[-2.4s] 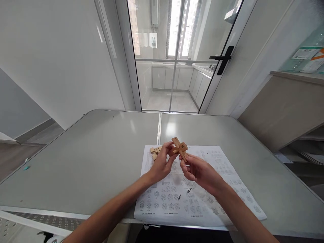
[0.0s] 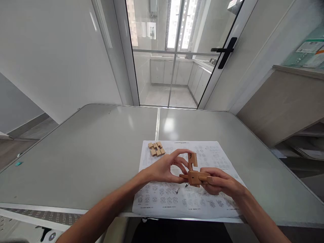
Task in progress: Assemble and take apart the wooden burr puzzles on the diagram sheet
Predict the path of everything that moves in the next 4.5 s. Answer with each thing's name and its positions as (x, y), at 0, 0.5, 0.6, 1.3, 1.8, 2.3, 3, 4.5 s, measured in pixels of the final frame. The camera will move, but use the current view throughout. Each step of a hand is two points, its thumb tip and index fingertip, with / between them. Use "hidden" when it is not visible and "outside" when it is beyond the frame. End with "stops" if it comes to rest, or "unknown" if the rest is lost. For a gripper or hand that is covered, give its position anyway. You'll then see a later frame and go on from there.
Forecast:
dark wooden cross puzzle: (194, 178) (191, 175) (191, 175) (194, 169) (191, 169) (191, 174) (192, 173) (216, 144)
left hand: (187, 185)/(195, 155) (187, 184)/(192, 152) (188, 184)/(191, 151) (187, 195)/(197, 154) (193, 197)/(197, 155) (191, 193)/(197, 154) (193, 193)/(200, 153) (186, 162)/(184, 143)
right hand: (206, 178)/(207, 187) (203, 177)/(202, 186) (203, 176)/(202, 185) (206, 170)/(206, 178) (202, 171)/(202, 179) (203, 179)/(204, 186) (198, 173)/(197, 182) (223, 144)/(220, 150)

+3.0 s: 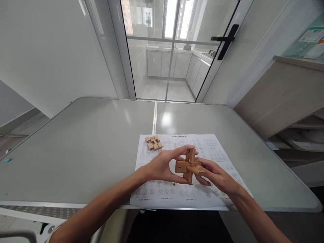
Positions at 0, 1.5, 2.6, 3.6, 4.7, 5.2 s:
dark wooden cross puzzle: (188, 167) (213, 137) stops
light notched wooden piece: (149, 143) (149, 143) (148, 144) (155, 135) (153, 136) (152, 135)
light notched wooden piece: (158, 142) (158, 142) (158, 142) (173, 135) (171, 133) (165, 138)
left hand: (189, 186)/(197, 147) (182, 156)/(180, 137) (154, 153)/(152, 140) (159, 145)/(156, 129) (159, 146)/(155, 130) (159, 143)/(154, 127)
right hand: (194, 166)/(193, 175) (219, 138)/(216, 143) (158, 151)/(152, 139) (171, 143)/(171, 130) (172, 139)/(166, 135) (168, 140)/(166, 142)

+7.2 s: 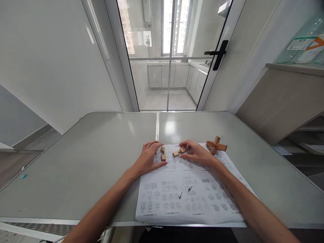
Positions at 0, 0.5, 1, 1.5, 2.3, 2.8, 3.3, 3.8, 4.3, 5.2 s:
light notched wooden piece: (164, 154) (164, 154) (164, 154) (168, 154) (173, 149) (170, 152) (170, 153) (169, 152) (167, 153) (148, 137)
light notched wooden piece: (179, 152) (171, 154) (162, 144) (161, 143) (165, 146) (169, 150) (171, 152) (171, 153) (170, 155) (153, 136)
left hand: (166, 163)/(165, 146) (168, 167)/(167, 146) (161, 146)/(162, 144) (158, 143)/(161, 142) (162, 148)/(165, 144) (166, 152)/(169, 144) (170, 154)/(172, 144) (170, 155)/(172, 144) (170, 156)/(172, 147) (150, 138)/(151, 135)
right hand: (180, 155)/(180, 148) (177, 153)/(175, 151) (168, 163)/(168, 147) (167, 161)/(168, 149) (171, 157)/(172, 140) (170, 158)/(169, 144) (171, 158)/(168, 145) (170, 157)/(166, 145) (168, 159)/(167, 146) (168, 160)/(164, 150)

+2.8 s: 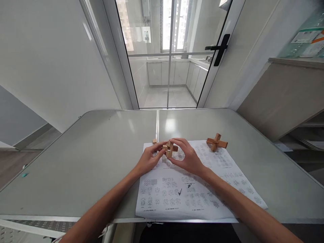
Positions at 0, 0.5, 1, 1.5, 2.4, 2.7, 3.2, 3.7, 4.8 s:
light notched wooden piece: (154, 142) (154, 142) (154, 142) (154, 142) (154, 142) (154, 142) (154, 142) (163, 156) (167, 152)
light notched wooden piece: (170, 149) (170, 150) (169, 149) (167, 151) (148, 135) (154, 140) (157, 140) (158, 141) (164, 148)
light notched wooden piece: (169, 148) (171, 150) (171, 150) (170, 152) (152, 134) (158, 140) (161, 140) (162, 141) (164, 148)
left hand: (166, 150)/(169, 142) (170, 151)/(172, 142) (170, 152)/(172, 142) (170, 153)/(172, 145) (150, 135)/(150, 133) (155, 139)/(159, 141) (158, 141)/(160, 139) (158, 140)/(160, 138) (167, 152)/(168, 139)
right hand: (170, 156)/(169, 141) (171, 155)/(168, 142) (170, 155)/(166, 143) (168, 157)/(167, 144) (168, 157)/(164, 147) (168, 160)/(161, 152) (166, 161)/(162, 152) (166, 159)/(165, 156) (172, 153)/(171, 148)

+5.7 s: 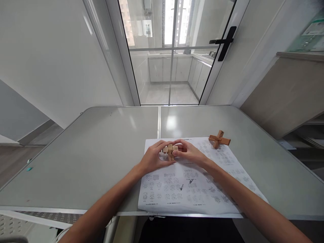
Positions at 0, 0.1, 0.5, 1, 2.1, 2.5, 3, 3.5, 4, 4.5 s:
dark wooden cross puzzle: (219, 140) (219, 140) (219, 140) (219, 140) (219, 140) (219, 140) (217, 138) (211, 132) (175, 148) (174, 150)
light notched wooden piece: (170, 151) (169, 149) (169, 148) (170, 148) (203, 136) (213, 136) stops
light notched wooden piece: (170, 151) (169, 149) (169, 148) (170, 148) (203, 136) (213, 136) stops
light notched wooden piece: (170, 150) (169, 149) (169, 147) (170, 148) (203, 136) (213, 136) stops
left hand: (176, 162)/(175, 143) (175, 159)/(173, 141) (174, 157)/(171, 140) (173, 155)/(173, 141) (170, 153)/(171, 143) (169, 153)/(171, 144) (169, 152)/(170, 144) (169, 151)/(171, 144) (175, 162)/(171, 136) (176, 163)/(173, 140)
right hand: (172, 151)/(171, 146) (174, 145)/(171, 144) (175, 145)/(172, 148) (174, 144)/(174, 151) (204, 133)/(209, 137) (216, 131)/(215, 129) (223, 138)/(225, 142) (218, 133)/(218, 135) (181, 146)/(180, 148) (179, 150)/(179, 151)

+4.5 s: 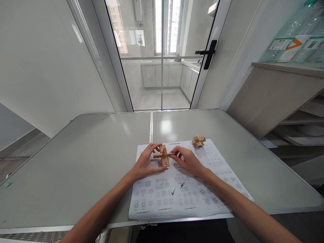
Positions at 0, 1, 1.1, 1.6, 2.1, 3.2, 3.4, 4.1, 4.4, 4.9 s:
dark wooden cross puzzle: (164, 156) (163, 155) (163, 157) (164, 158) (165, 158) (164, 157) (165, 157) (164, 153) (167, 146) (167, 147)
flat notched dark wooden slat: hidden hidden hidden hidden hidden hidden hidden hidden (159, 153) (151, 148)
left hand: (168, 169)/(165, 145) (165, 167)/(163, 145) (165, 168)/(165, 146) (168, 170)/(166, 147) (170, 171)/(166, 146) (171, 171)/(167, 145) (170, 170)/(167, 144) (168, 165)/(169, 154) (161, 153)/(162, 152) (151, 145)/(151, 147)
right hand: (171, 155)/(171, 156) (171, 155)/(172, 155) (170, 155)/(174, 159) (170, 152)/(175, 161) (170, 153)/(175, 161) (171, 152)/(177, 162) (171, 152)/(177, 161) (173, 148)/(178, 158) (176, 144)/(179, 153) (176, 145)/(179, 154)

